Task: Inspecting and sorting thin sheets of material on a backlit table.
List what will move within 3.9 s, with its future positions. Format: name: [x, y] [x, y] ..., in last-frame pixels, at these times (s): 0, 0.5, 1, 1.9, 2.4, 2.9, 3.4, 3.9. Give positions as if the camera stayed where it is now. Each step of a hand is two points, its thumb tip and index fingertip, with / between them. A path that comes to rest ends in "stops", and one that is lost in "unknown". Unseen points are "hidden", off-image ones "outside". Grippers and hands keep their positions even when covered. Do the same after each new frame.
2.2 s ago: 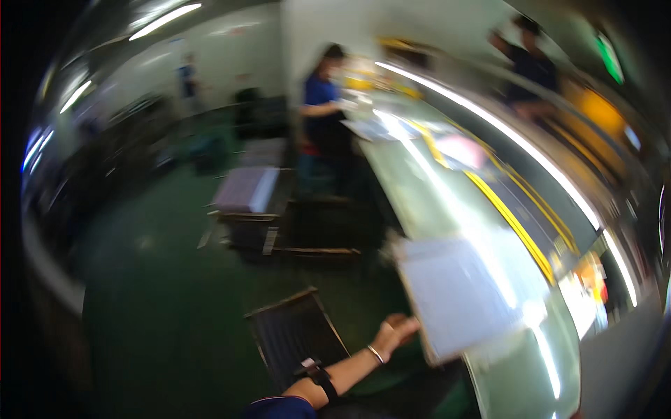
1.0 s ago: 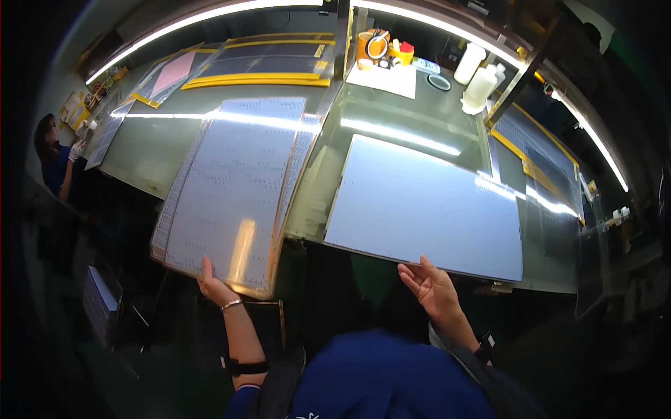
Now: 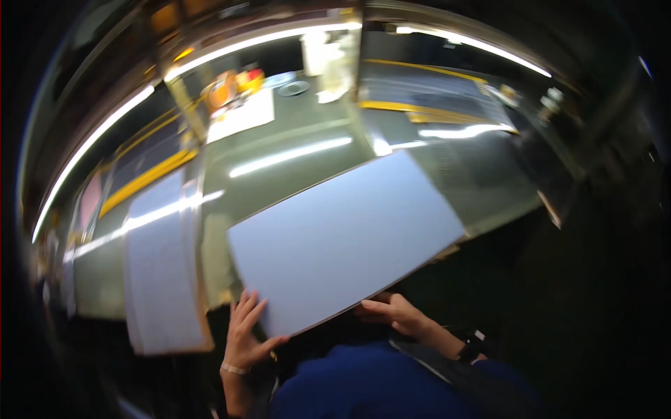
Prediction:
pale blue copper-edged panel: [344, 239] [354, 232] outside [302, 208] [301, 200] stops
left hand: [287, 337]/[264, 300] [256, 303]/[246, 283] [173, 296]/[151, 280] [224, 335]/[201, 326] [218, 333]/[209, 324] [227, 341]/[219, 329] stops
right hand: [367, 297]/[360, 297] [380, 264]/[378, 259] [399, 16]/[398, 19] [297, 139]/[304, 139] [199, 251]/[189, 243] [204, 258]/[193, 250] [205, 263]/[194, 249] [203, 260]/[190, 246]

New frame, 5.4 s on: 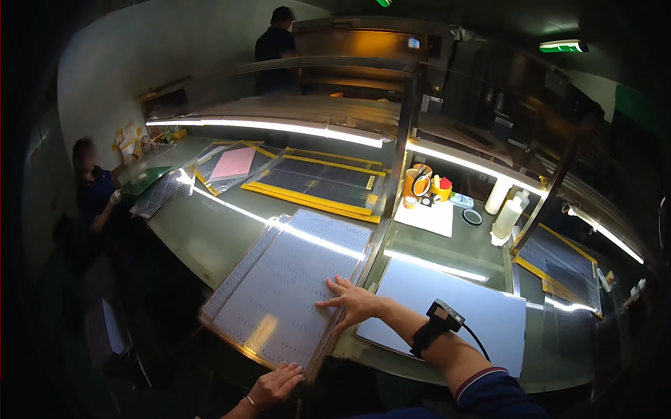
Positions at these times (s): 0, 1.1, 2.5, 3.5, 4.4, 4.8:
clear film with sparse black marks: [291, 288] [253, 149] [293, 146] [459, 130] [452, 335] [458, 330]
left hand: [292, 379]/[298, 374] [311, 322]/[300, 300] [334, 288]/[315, 267] [301, 277]/[285, 263] [360, 355]/[359, 349] [365, 348]/[365, 333]

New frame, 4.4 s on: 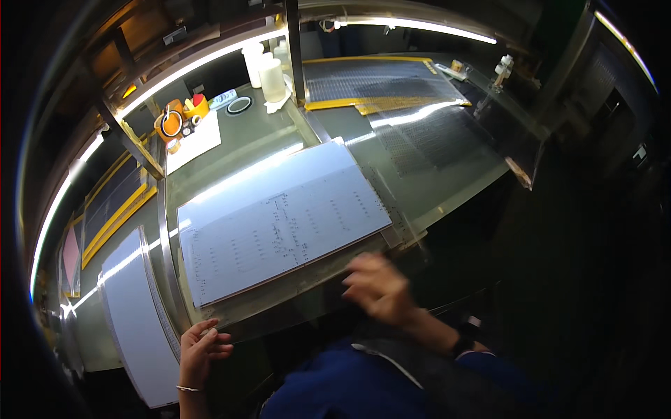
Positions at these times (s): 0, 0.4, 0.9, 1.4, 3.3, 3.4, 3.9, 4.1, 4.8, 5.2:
clear film with sparse black marks: [288, 233] [273, 233] [265, 230] [267, 231] [279, 224] stops
left hand: [213, 330]/[215, 322] [205, 324]/[198, 309] [199, 305]/[195, 278] [204, 311]/[199, 280] [201, 312]/[194, 288] [207, 306]/[199, 282] [202, 217]/[191, 206] [185, 218]/[176, 208] [191, 220]/[178, 209] [195, 243]/[178, 228]
right hand: [353, 293]/[355, 279] [414, 239]/[411, 238] [394, 200]/[393, 197] [396, 200]/[394, 198] [351, 155]/[353, 144] [351, 156]/[352, 144] [346, 160]/[353, 145] [361, 217]/[359, 175] [369, 236]/[363, 203] [334, 175]/[341, 151]

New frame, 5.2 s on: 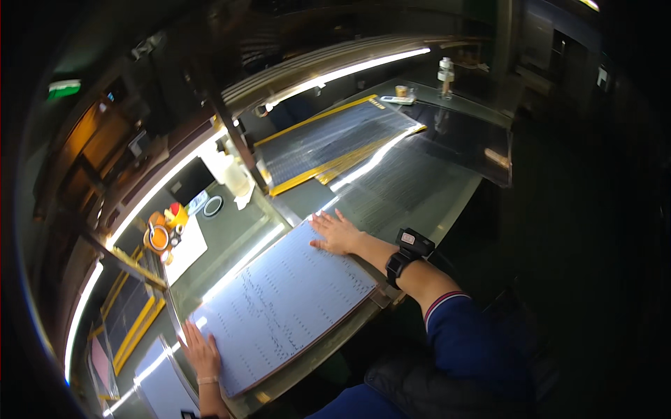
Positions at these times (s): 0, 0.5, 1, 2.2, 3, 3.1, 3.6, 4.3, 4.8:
pale blue copper-edged panel: [281, 304] [281, 304] [281, 304] [267, 273] [296, 296] stops
pale blue copper-edged panel: [163, 385] [163, 385] [163, 385] [163, 385] outside hidden outside outside outside
left hand: [212, 338]/[192, 328] [224, 388]/[214, 380] [210, 385]/[201, 373] [155, 409]/[153, 394] outside unknown
right hand: [313, 248]/[313, 223] [365, 300]/[358, 266] [362, 298]/[357, 268] [348, 221]/[358, 229] [302, 347]/[282, 336] [293, 355]/[272, 345] [246, 400]/[251, 413] [259, 418]/outside [263, 413]/[258, 412]

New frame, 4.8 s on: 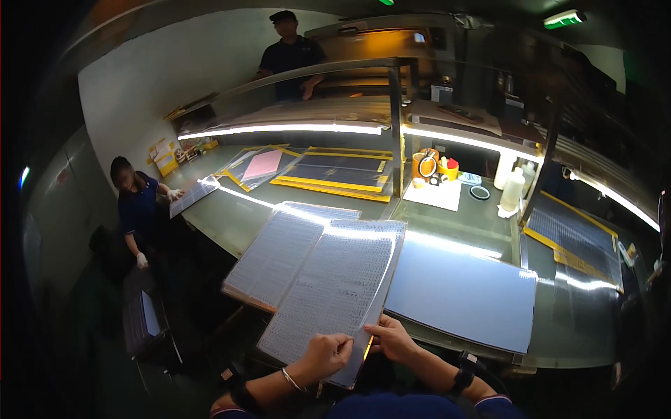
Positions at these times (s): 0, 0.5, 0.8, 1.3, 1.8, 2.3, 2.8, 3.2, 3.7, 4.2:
pale blue copper-edged panel: [335, 293] [347, 293] [394, 306] [602, 395] hidden outside outside outside outside hidden
clear film with dense black pattern: [335, 293] [337, 279] [360, 266] [443, 278] [451, 267] [448, 271] [469, 284] [478, 292] [490, 302] [494, 300]
left hand: [351, 343]/[349, 343] [374, 302]/[366, 307] [361, 268]/[360, 276] [343, 250]/[342, 254] [377, 272]/[377, 271] [379, 274]/[379, 273] [422, 289]/[421, 284] [445, 296]/[444, 290] [461, 292]/[459, 285] [386, 267]/[397, 262]
right hand: [366, 327]/[361, 322] [386, 306]/[383, 303] [434, 290]/[428, 276] unknown

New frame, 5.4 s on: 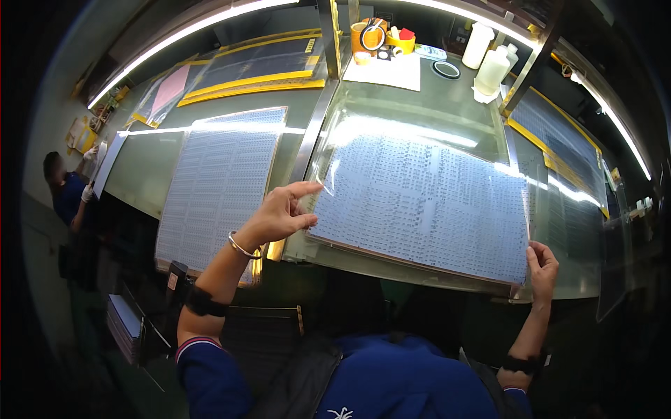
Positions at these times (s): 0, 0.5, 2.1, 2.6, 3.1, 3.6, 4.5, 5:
clear film with dense black pattern: [421, 204] [420, 202] [440, 210] [437, 209] [439, 209] [438, 212] [433, 215] [446, 211]
left hand: [312, 219]/[318, 181] [320, 233]/[327, 194] [311, 239]/[320, 197] [305, 235]/[309, 207] stops
right hand: [532, 249]/[530, 245] [533, 248]/[532, 242] [521, 195]/[521, 181] [516, 189]/[521, 177] [514, 192]/[517, 187] [511, 188]/[521, 178] [515, 189]/[518, 181] [520, 185]/[518, 180]

